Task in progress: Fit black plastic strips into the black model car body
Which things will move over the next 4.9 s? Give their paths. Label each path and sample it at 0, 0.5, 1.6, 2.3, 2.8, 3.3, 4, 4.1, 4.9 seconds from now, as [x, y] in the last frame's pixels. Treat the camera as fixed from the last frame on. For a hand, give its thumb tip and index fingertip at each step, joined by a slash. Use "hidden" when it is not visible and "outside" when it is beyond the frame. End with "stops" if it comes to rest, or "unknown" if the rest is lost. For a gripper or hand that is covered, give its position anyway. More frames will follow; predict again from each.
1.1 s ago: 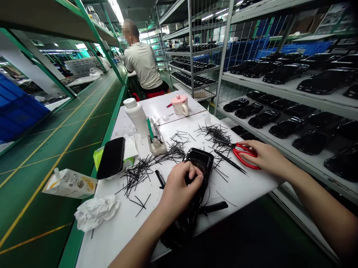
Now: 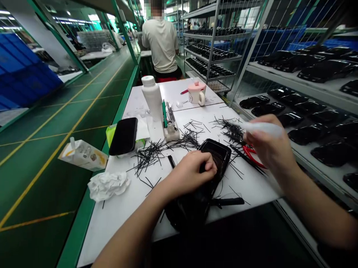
small white glue bottle: [263, 130] [252, 176] [247, 177] [248, 177] [279, 167] [252, 123] [254, 126] stops
black tweezers: [249, 162] [249, 162] [249, 162] [249, 162] [249, 162] [249, 162] [248, 154] [269, 146] [296, 163]
thin black plastic strip: hidden [216, 163] [216, 164] [216, 163] [215, 162] [214, 160] hidden hidden [229, 172]
left hand: [213, 170]/[206, 171] [214, 167]/[206, 168] [213, 169]/[207, 170] [213, 169]/[206, 169] [213, 168]/[206, 168] [211, 168]/[204, 169] [221, 170]/[210, 172] [223, 170]/[211, 173] [222, 171]/[212, 174]
right hand: [248, 129]/[249, 125] [233, 172]/[231, 180] [229, 173]/[228, 181] [229, 173]/[228, 181] [258, 159]/[247, 163] [244, 125]/[246, 124] [249, 159]/[245, 154] [256, 156]/[251, 147] [256, 166]/[254, 163]

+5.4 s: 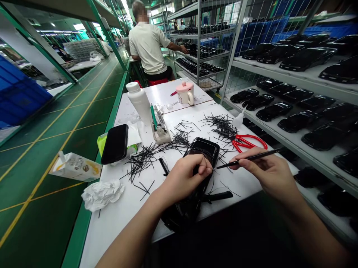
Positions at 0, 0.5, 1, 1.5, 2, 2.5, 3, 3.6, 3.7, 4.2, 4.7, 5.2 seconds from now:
black tweezers: [249, 159] [237, 173] [232, 173] [231, 173] [233, 171] [229, 170] [223, 173] [229, 171] [228, 172] [228, 171] [228, 169] [217, 178]
thin black plastic strip: [213, 170] [210, 188] [208, 184] [208, 183] hidden hidden hidden hidden hidden hidden hidden hidden
left hand: [211, 170]/[198, 175] [194, 151]/[184, 155] [195, 152]/[186, 155] [196, 153]/[187, 156] [196, 153]/[187, 157] [197, 154]/[189, 158] stops
right hand: [236, 162]/[235, 160] [229, 176]/[228, 178] [224, 176]/[222, 176] [224, 177]/[221, 175] [224, 175]/[221, 174] [220, 175]/[218, 175] [214, 179]/[212, 180] [219, 178]/[216, 176] [218, 179]/[216, 177] [218, 178]/[215, 176] [216, 176]/[215, 176] [212, 180]/[211, 185]

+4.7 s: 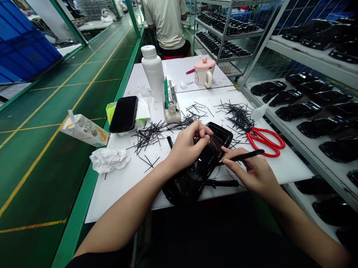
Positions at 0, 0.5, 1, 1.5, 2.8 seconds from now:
black tweezers: [241, 157] [228, 162] [250, 153] [239, 160] [234, 159]
left hand: [209, 137]/[201, 139] [210, 137]/[202, 139] [210, 138]/[203, 140] [209, 138]/[202, 140] [208, 153]/[207, 151]
right hand: [225, 162]/[223, 162] [220, 164]/[219, 169] [231, 157]/[231, 159] [226, 163]/[225, 165] [158, 80]/[171, 88]

